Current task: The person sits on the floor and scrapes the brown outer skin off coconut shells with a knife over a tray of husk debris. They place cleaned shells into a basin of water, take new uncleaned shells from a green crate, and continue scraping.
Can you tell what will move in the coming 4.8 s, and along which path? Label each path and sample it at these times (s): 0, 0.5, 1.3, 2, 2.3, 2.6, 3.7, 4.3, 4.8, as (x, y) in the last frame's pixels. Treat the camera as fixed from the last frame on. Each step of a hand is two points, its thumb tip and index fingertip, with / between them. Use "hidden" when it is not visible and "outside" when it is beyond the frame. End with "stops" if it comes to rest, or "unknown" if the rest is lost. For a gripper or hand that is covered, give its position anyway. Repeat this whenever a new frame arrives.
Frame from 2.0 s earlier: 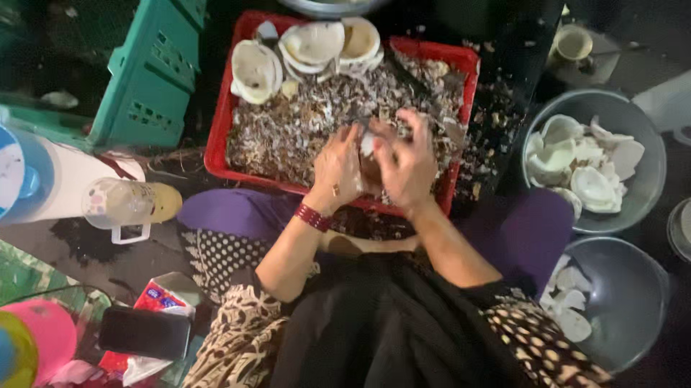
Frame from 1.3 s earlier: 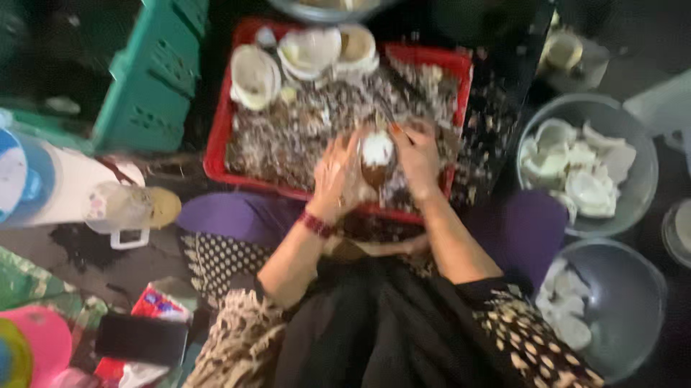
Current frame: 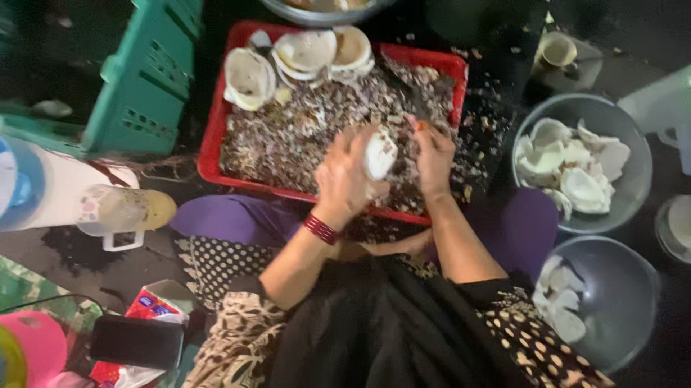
peeled coconut: (378, 154) (369, 153) (374, 153) (360, 158) (376, 154) (370, 152) (376, 154) (368, 156) (360, 159)
small scraping knife: (415, 119) (372, 128) (402, 116) (362, 140) (405, 127) (389, 123) (396, 125) (388, 121) (343, 154)
left hand: (383, 184)/(369, 122) (381, 176)/(361, 128) (372, 178)/(362, 126) (378, 170)/(359, 125) (387, 177)/(362, 127) (380, 176)/(365, 123) (373, 178)/(373, 129) (383, 185)/(350, 127) (368, 170)/(355, 125)
right hand: (405, 129)/(398, 123) (383, 140)/(387, 139) (394, 131)/(395, 129) (389, 141)/(391, 131) (404, 131)/(389, 126) (392, 136)/(390, 129) (404, 126)/(398, 128) (397, 130)/(386, 127) (369, 156)/(367, 145)

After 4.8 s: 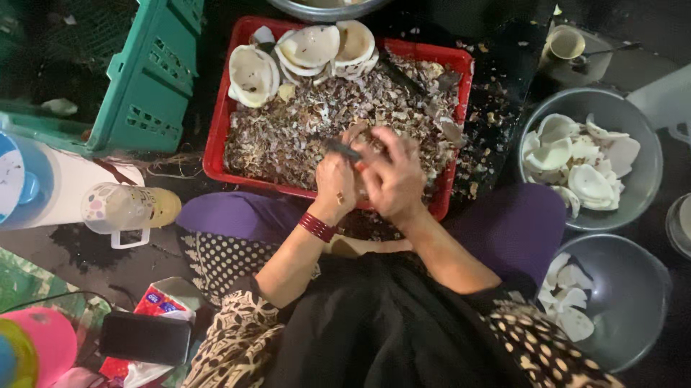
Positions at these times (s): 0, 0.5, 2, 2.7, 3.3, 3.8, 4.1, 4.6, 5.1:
small scraping knife: (348, 152) (387, 125) (381, 133) (382, 127) (403, 112) (372, 145) (376, 136) (364, 132) (384, 114)
left hand: (373, 167)/(360, 122) (375, 184)/(360, 126) (374, 179)/(363, 136) (377, 188)/(362, 135) (379, 183)/(370, 124) (373, 180)/(361, 129) (377, 182)/(361, 129) (379, 174)/(359, 118) (370, 179)/(361, 130)
right hand: (374, 153)/(372, 143) (388, 134)/(381, 137) (387, 145)/(384, 148) (382, 135)/(379, 144) (397, 132)/(388, 130) (382, 143)/(380, 139) (384, 137)/(384, 146) (387, 136)/(389, 129) (382, 133)/(379, 137)

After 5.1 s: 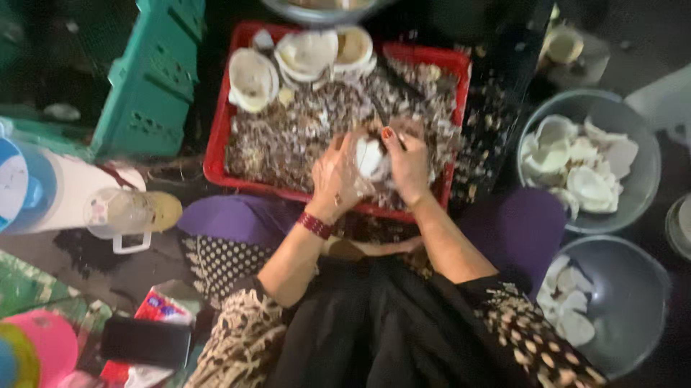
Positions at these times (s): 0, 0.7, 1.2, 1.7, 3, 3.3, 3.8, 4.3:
small scraping knife: (383, 121) (376, 128) (379, 124) (379, 119) (382, 131) (380, 123) (396, 119) (378, 138)
left hand: (370, 185)/(360, 136) (363, 173)/(355, 133) (366, 180)/(370, 132) (378, 187)/(360, 133) (378, 184)/(365, 138) (370, 181)/(366, 132) (378, 185)/(362, 124) (379, 189)/(363, 137)
right hand: (382, 139)/(379, 143) (381, 135)/(379, 142) (383, 135)/(377, 141) (382, 139)/(372, 143) (382, 139)/(378, 145) (380, 140)/(376, 146) (396, 138)/(389, 138) (385, 138)/(382, 137)

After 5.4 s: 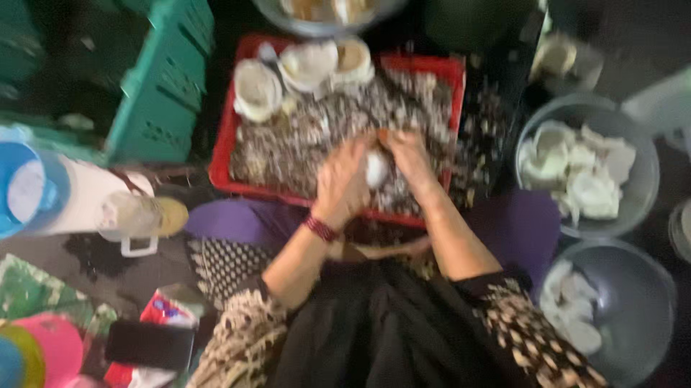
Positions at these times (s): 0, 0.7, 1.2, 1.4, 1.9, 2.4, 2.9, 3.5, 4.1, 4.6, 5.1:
peeled coconut: (375, 167) (369, 177) (369, 168) (371, 170) (375, 169) (368, 164) (369, 170) (369, 167) (374, 162) (346, 156) (343, 151)
small scraping knife: (380, 124) (357, 154) (387, 140) (377, 128) (378, 129) (381, 138) (374, 148) (395, 135) (383, 139) (413, 140) (390, 145)
left hand: (364, 181)/(368, 139) (373, 193)/(363, 149) (375, 197)/(352, 133) (374, 197)/(363, 144) (374, 200)/(370, 140) (377, 191)/(366, 142) (378, 197)/(363, 142) (375, 198)/(365, 139) (379, 187)/(363, 135) (314, 153)/(341, 133) (316, 140)/(355, 131)
right hand: (382, 143)/(383, 147) (381, 151)/(383, 148) (390, 149)/(390, 144) (383, 149)/(375, 150) (380, 146)/(371, 153) (378, 148)/(373, 150) (375, 152)/(372, 149) (398, 138)/(389, 139) (402, 140)/(396, 144) (403, 144)/(403, 138) (397, 156)/(398, 143)

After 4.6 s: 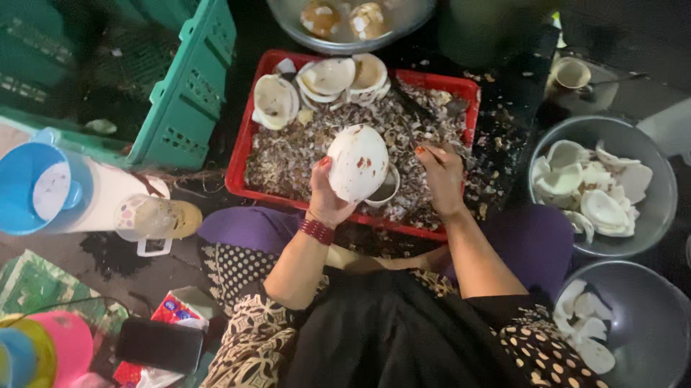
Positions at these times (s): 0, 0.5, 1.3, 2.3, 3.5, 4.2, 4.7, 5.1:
peeled coconut: (357, 163) (355, 158) (358, 144) (349, 122) (333, 127) (344, 135) (342, 138) (319, 119)
small scraping knife: (425, 149) (402, 153) hidden hidden hidden hidden hidden hidden
large dark knife: (416, 108) (416, 108) (431, 116) (367, 144) (365, 136) (359, 149) (364, 151) (343, 134)
left hand: (326, 159)/(353, 140) (328, 146)/(367, 138) (327, 139)/(364, 127) (316, 122)/(330, 109) (301, 116)/(324, 108) (307, 116)/(338, 114) (311, 127)/(327, 117) (296, 117)/(312, 99)
right hand: (415, 152)/(415, 146) (408, 164)/(410, 152) (443, 146)/(456, 135) (393, 178)/(392, 167) (379, 174)/(382, 176) (386, 181)/(385, 170) (373, 174)/(387, 155) (372, 178)/(373, 183)

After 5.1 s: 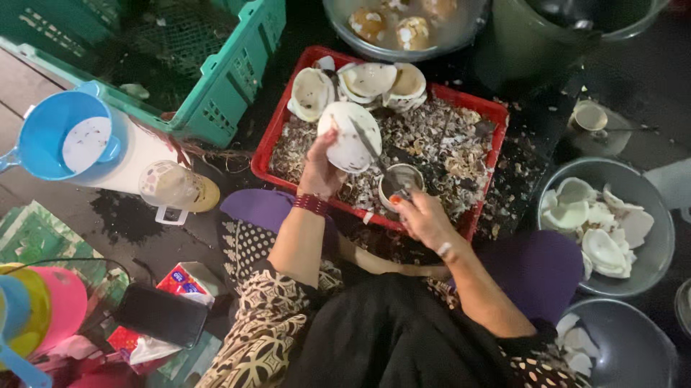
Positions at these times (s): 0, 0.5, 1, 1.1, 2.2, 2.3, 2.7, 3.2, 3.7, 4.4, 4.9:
peeled coconut: (350, 137) (373, 155) (398, 167) (398, 161) (386, 192) (395, 178) (409, 182) (357, 107) (389, 40) (387, 27) (544, 162)
white coconut half: hidden hidden hidden hidden (454, 181) (455, 176) (416, 169) (442, 97) (446, 84) (453, 67) (522, 189)
large dark knife: (375, 156) (391, 175) (432, 131) stops
left hand: (330, 132)/(345, 116) (364, 163)/(368, 135) (389, 171)/(390, 140) (403, 178)/(390, 136) (373, 191)/(397, 165) (377, 185)/(397, 154) (410, 178)/(407, 153) (362, 115)/(363, 82) (381, 50)/(375, 37) (378, 42)/(368, 28) (487, 167)/(494, 143)
right hand: (392, 202)/(391, 206) (404, 189)/(409, 184) (407, 200)/(413, 143) (409, 199)/(410, 143) (460, 191)/(434, 151) (461, 188)/(439, 151) (429, 182)/(435, 151) (442, 107)/(440, 72) (431, 50)/(445, 22) (453, 68)/(465, 52) (546, 196)/(543, 187)

